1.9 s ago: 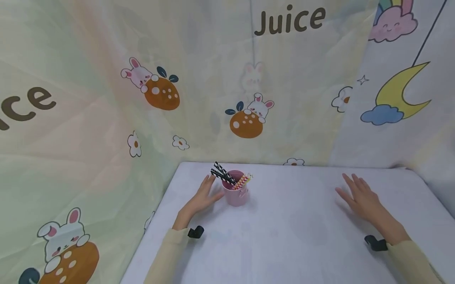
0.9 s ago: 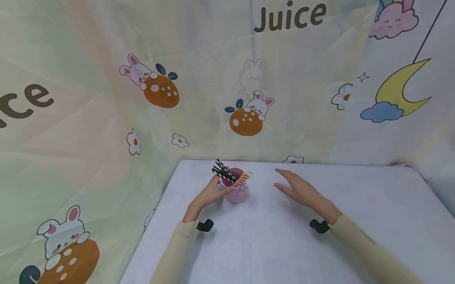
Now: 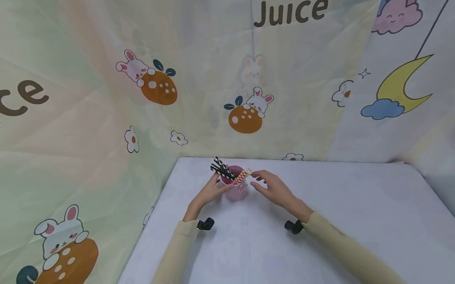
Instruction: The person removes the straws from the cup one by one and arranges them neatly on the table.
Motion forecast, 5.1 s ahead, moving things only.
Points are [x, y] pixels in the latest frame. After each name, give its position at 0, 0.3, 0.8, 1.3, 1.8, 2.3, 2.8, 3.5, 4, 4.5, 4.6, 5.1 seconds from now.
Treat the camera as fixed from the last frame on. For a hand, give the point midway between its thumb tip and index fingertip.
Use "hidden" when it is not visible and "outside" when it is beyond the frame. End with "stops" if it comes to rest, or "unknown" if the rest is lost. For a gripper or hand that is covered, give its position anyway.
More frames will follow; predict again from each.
black and white striped straw: hidden hidden hidden [242, 175] [244, 174] [247, 170] [254, 163] [275, 160] [280, 166] [287, 176] [287, 177] [287, 180]
right hand: [252, 181] [249, 180] [247, 179] [246, 178] [249, 176] [253, 172] [258, 164] [274, 156] [277, 166] [280, 176] stops

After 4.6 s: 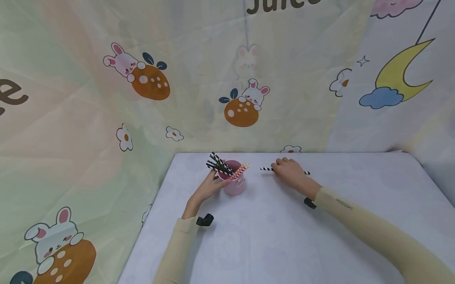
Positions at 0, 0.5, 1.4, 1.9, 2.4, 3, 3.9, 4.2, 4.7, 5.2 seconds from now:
pink and white striped straw: hidden hidden hidden hidden hidden hidden [240, 170] [241, 169] [245, 162] [253, 152]
right hand: [277, 170] [278, 173] [276, 174] [270, 170] [257, 167] [248, 170] [244, 169] [246, 166] [250, 158] [262, 146]

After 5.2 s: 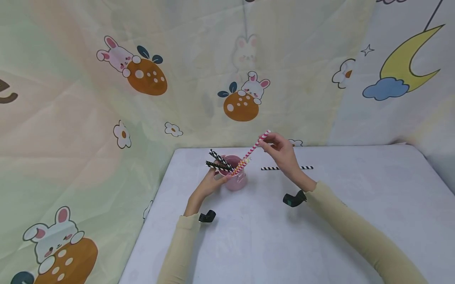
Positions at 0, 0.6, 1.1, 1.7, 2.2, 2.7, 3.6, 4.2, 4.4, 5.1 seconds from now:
pink and white striped straw: [253, 148] [279, 146] [286, 156] [292, 173] stops
right hand: [262, 142] [278, 137] [278, 156] [279, 173] [276, 177] [277, 177] [275, 177] [273, 176] [269, 173] [256, 165]

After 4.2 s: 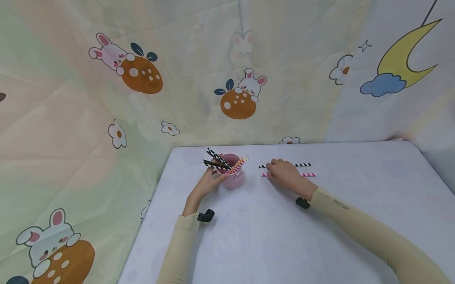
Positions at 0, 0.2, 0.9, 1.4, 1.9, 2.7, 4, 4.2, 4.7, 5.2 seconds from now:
purple straw: hidden hidden hidden hidden [240, 165] [242, 162] [264, 137] [272, 139] [283, 154] [287, 175]
right hand: [270, 174] [267, 171] [254, 163] [248, 164] [243, 166] [245, 162] [269, 132] [274, 134] [279, 155] [278, 176]

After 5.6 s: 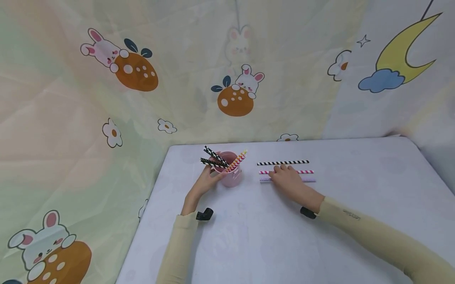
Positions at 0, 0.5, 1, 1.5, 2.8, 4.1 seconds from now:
right hand: [277, 178] [276, 180] [275, 181] [274, 182] [255, 159] [241, 158]

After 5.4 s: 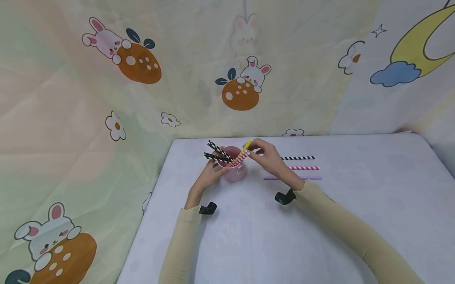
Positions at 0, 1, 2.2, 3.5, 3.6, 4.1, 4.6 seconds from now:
yellow straw: [242, 151] [249, 147] [284, 154] [297, 191] stops
right hand: [247, 150] [256, 142] [277, 152] [282, 190] stops

